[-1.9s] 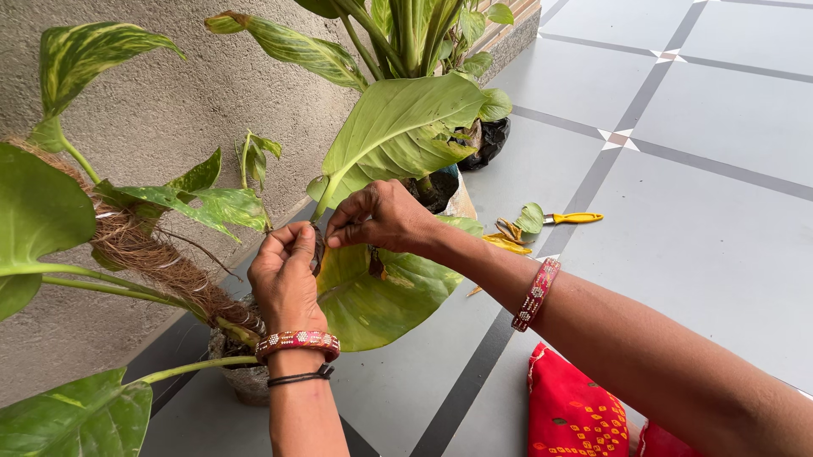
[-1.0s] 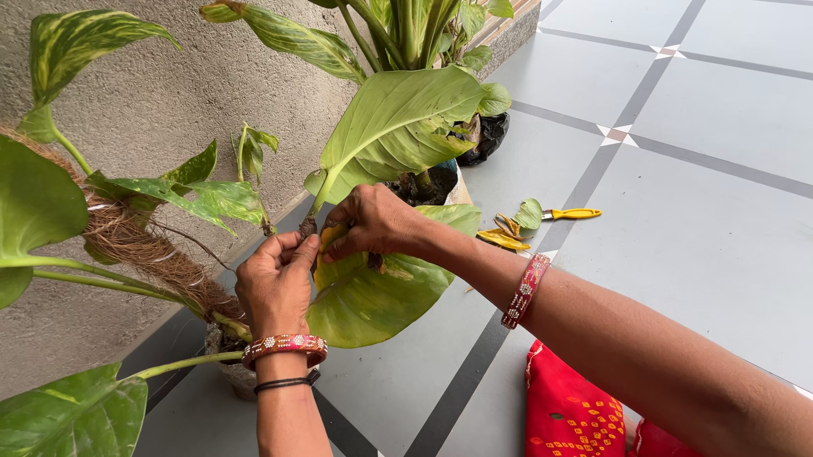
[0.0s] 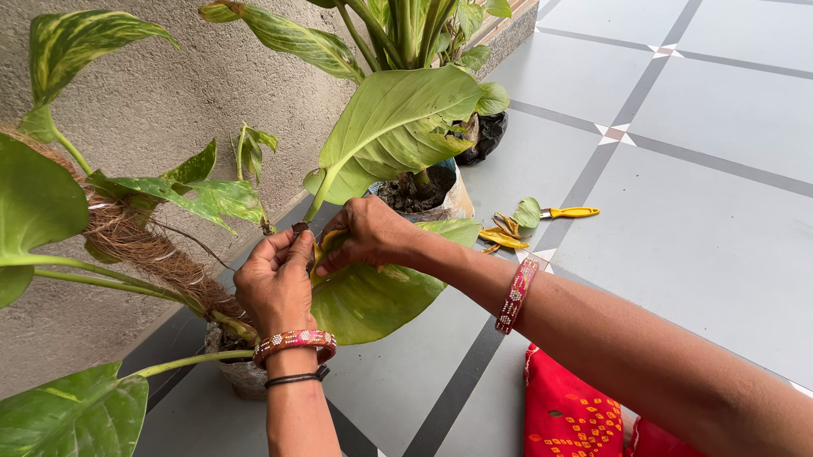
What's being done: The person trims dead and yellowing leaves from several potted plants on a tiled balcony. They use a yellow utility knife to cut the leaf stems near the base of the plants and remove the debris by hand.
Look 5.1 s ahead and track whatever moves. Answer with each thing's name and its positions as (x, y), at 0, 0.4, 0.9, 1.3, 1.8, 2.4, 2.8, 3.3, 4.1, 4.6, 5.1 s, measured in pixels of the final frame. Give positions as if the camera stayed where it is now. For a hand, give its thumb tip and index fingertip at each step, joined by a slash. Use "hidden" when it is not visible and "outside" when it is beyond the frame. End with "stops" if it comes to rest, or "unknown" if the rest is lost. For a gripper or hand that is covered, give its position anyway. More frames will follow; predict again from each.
left hand: (308, 234)/(298, 231) (297, 236)/(291, 234) (306, 235)/(290, 229) (302, 233)/(298, 227) (306, 233)/(299, 231) (300, 230)/(295, 229) (291, 232)/(288, 230) (285, 237)/(279, 238) (312, 272)/(308, 262) (313, 269)/(308, 256) (333, 276)/(284, 243)
right hand: (323, 275)/(330, 252) (319, 273)/(329, 250) (318, 273)/(328, 248) (312, 249)/(318, 235) (319, 261)/(323, 239) (322, 273)/(321, 246) (321, 272)/(322, 256) (324, 269)/(319, 253) (333, 259)/(334, 238) (332, 255)/(313, 209) (330, 273)/(323, 271)

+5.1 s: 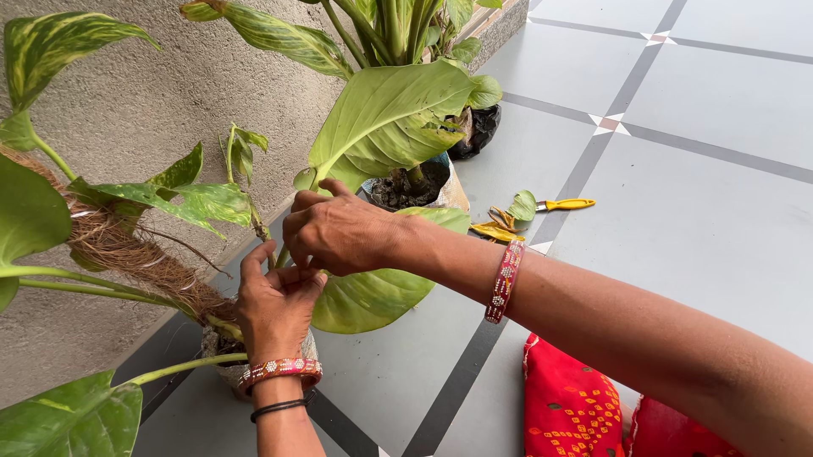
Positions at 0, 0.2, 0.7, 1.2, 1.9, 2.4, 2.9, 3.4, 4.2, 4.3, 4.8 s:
large green leaf with brown edge: (370, 282) (371, 284) (370, 278) (374, 281) (372, 282) (378, 280) (379, 285) (378, 286) (389, 279) (389, 281) (391, 286)
left hand: (324, 276)/(274, 244) (324, 272)/(270, 245) (320, 271)/(269, 241) (324, 279)/(284, 244) (331, 271)/(291, 241) (327, 272)/(312, 252) (327, 255)/(313, 251) (327, 258)/(315, 253) (340, 239)/(329, 235) stops
right hand: (320, 273)/(313, 271) (326, 269)/(322, 267) (312, 243)/(307, 245) (318, 253)/(304, 257) (319, 251)/(317, 250) (316, 172)/(313, 164) (333, 239)/(310, 241) (326, 265)/(331, 249) (354, 218)/(348, 210) (352, 231)/(348, 221) (341, 224)/(342, 226)

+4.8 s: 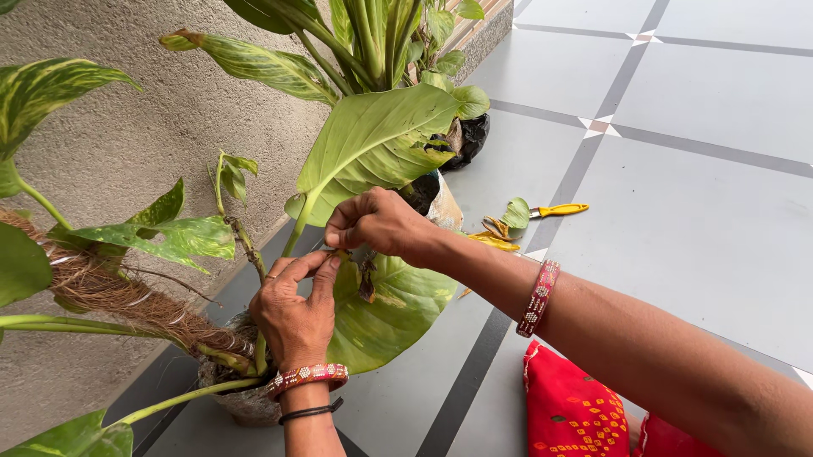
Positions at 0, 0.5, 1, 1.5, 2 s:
large green leaf with brown edge: (385, 302) (381, 303) (376, 301) (373, 298) (366, 291)
left hand: (336, 256)/(324, 255) (327, 254)/(315, 255) (321, 251)/(311, 254) (320, 250)/(311, 254) (306, 248)/(298, 250)
right hand: (331, 242)/(333, 243) (330, 245)/(333, 243) (329, 207)/(332, 214) (333, 212)/(338, 218) (343, 274)/(333, 246)

